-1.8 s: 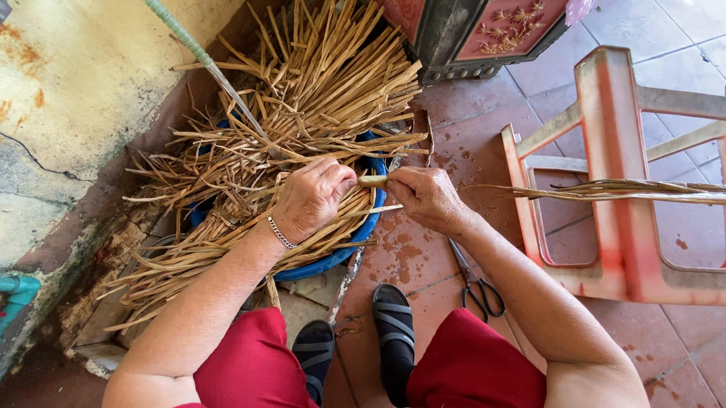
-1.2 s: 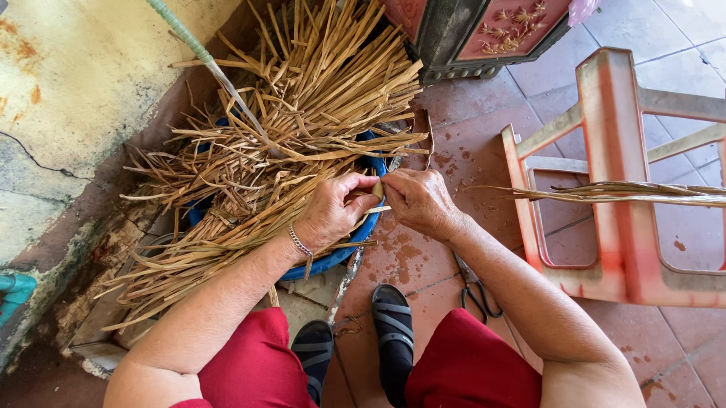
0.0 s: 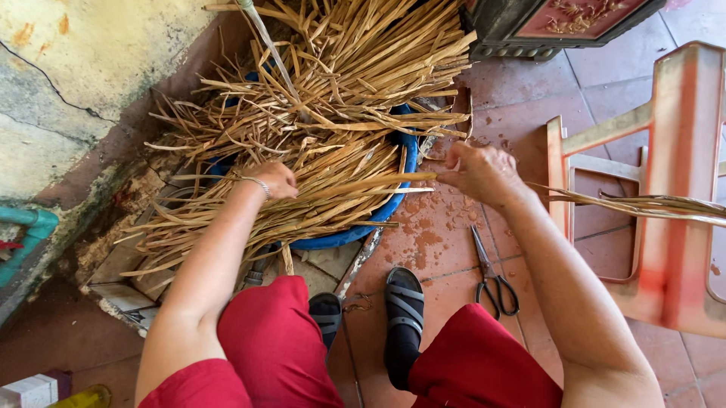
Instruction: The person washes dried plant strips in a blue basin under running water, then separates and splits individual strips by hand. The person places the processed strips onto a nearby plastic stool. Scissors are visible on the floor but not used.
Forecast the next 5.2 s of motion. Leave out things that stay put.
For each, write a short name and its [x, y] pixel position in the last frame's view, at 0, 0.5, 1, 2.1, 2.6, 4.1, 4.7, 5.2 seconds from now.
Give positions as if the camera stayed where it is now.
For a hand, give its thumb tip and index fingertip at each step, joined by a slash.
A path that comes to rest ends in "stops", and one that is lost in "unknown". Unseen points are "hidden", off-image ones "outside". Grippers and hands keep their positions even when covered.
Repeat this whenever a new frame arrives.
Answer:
small bunch of dried plant strips: [335, 190] [381, 194] [418, 220] [446, 187] [452, 167] [512, 174] [460, 197] [466, 181]
left hand: [300, 193]/[295, 189] [338, 179]/[335, 165] [379, 162]/[378, 162] [471, 138]/[464, 161] [468, 174]/[458, 195] [353, 195]/[355, 180] [412, 172]/[419, 154] [438, 157]/[438, 144]
right hand: [442, 180]/[451, 169] [463, 166]/[450, 166] [470, 137]/[451, 143] [509, 85]/[496, 89] [575, 74]/[567, 75] [631, 111]/[610, 105] [488, 116]/[473, 120] [474, 111]/[463, 108]

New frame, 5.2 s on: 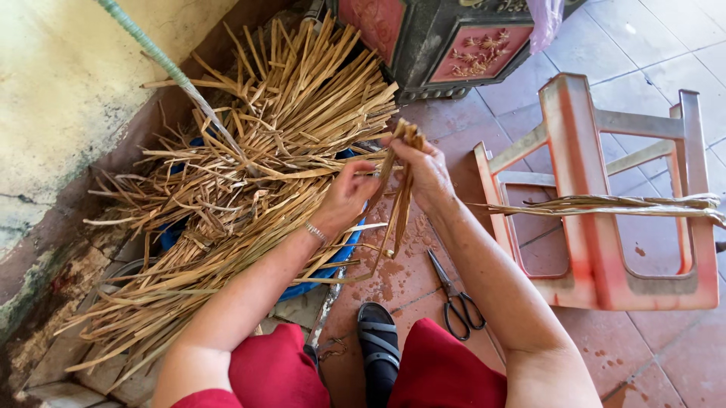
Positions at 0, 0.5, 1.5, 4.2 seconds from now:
small bunch of dried plant strips: [403, 198] [397, 201] [446, 197] [301, 188]
left hand: [376, 182]/[375, 171] [393, 157]/[396, 175] [380, 237]/[368, 256] [202, 70]/[185, 34]
right hand: [397, 140]/[389, 139] [404, 131]/[388, 139] [576, 133]/[570, 130] [346, 143]/[343, 146]

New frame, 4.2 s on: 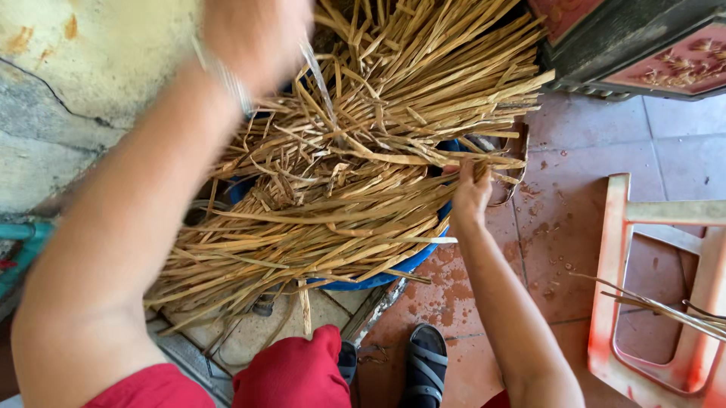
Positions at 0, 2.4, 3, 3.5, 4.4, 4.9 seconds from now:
small bunch of dried plant strips: [397, 195] [346, 210] [358, 218] [333, 212] [339, 226] [329, 227]
large pile of dried plant strips: [346, 159] [346, 159] [358, 141] [368, 144] [354, 146] [358, 155]
right hand: [470, 160]/[464, 161] [394, 214]/[393, 201] [413, 204]/[412, 188] [382, 211]/[384, 183] [382, 226]/[377, 200] [360, 224]/[360, 202]

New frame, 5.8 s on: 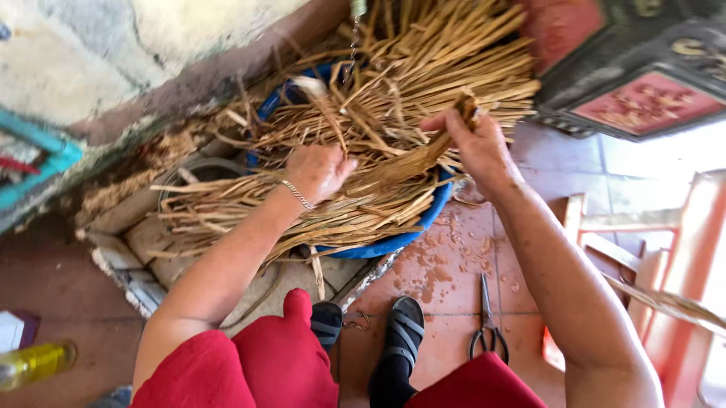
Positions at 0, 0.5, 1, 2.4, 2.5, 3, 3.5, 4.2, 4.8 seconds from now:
small bunch of dried plant strips: [386, 175] [458, 162] [458, 196] [595, 249] [654, 260] [682, 284] stops
faded red plastic stool: [669, 283] [669, 283] [669, 283] [669, 283] [669, 283] [669, 283] [661, 302] [654, 306] [654, 306]
left hand: [355, 168]/[333, 171] [502, 182]/[502, 174] [472, 216]/[467, 216] [490, 214]/[486, 209] [542, 233]/[545, 223] [607, 270]/[656, 255] [438, 200]/[443, 193] [382, 212]/[381, 207] [399, 226]/[406, 226]
right hand: [449, 108]/[432, 123] [576, 124]/[549, 134] [607, 145]/[599, 151] outside outside outside [625, 329]/[691, 327] [626, 303]/[659, 307] [496, 221]/[475, 217]

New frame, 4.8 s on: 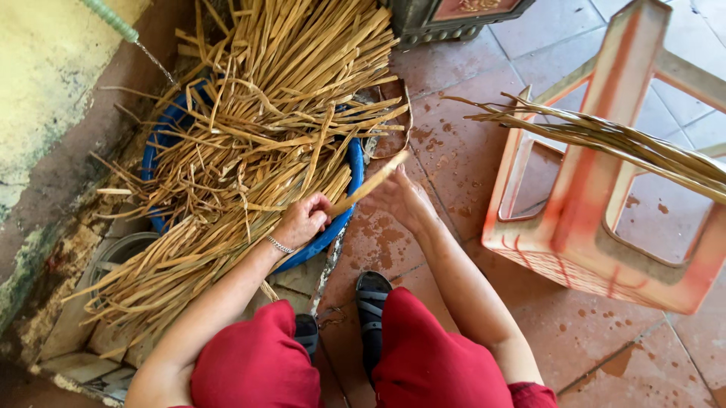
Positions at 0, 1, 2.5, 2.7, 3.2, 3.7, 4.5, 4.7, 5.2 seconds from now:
long dried plant strip: [335, 211] [356, 151] [391, 206] [381, 216] [409, 176] [370, 170] [367, 179] [367, 181] [383, 182]
curved dried plant strip: hidden hidden hidden hidden hidden hidden [332, 131] [331, 139] [214, 82]
left hand: [321, 214]/[328, 210] [380, 90]/[387, 113] [377, 222]/[371, 243] [361, 236]/[354, 258] [296, 242]/[292, 259] [299, 206]/[305, 195] [295, 171]/[302, 157] [296, 170]/[303, 160] [234, 116]/[226, 91]
right hand: [403, 167]/[385, 171] [399, 27]/[376, 43] [575, 63]/[571, 59] [588, 68]/[585, 63] [596, 64]/[583, 61] [456, 87]/[442, 89] [409, 86]/[396, 83] [387, 81]/[379, 85] [426, 68]/[415, 69]

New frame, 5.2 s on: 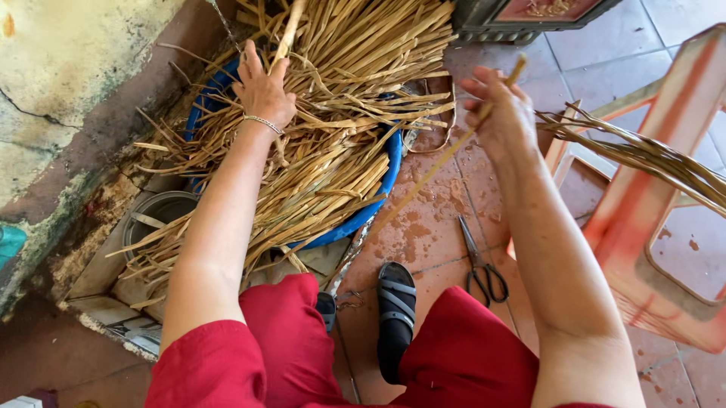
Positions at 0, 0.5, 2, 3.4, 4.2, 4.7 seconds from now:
long dried plant strip: [429, 177] [440, 189] [420, 154] [449, 156] [469, 156] [493, 164]
curved dried plant strip: [280, 57] [266, 92] [266, 92] hidden hidden hidden
wide dried plant strip: hidden hidden [391, 149] [490, 103] [464, 149] [483, 153]
left hand: [293, 93]/[291, 68] [323, 186]/[323, 169] [385, 162]/[386, 144] [503, 112]/[485, 136] [438, 162]/[432, 167] unknown
right hand: [494, 71]/[481, 70] [512, 96]/[487, 100] [453, 78]/[443, 71] [539, 47]/[529, 48] [598, 74]/[592, 72] [667, 86]/[657, 82]

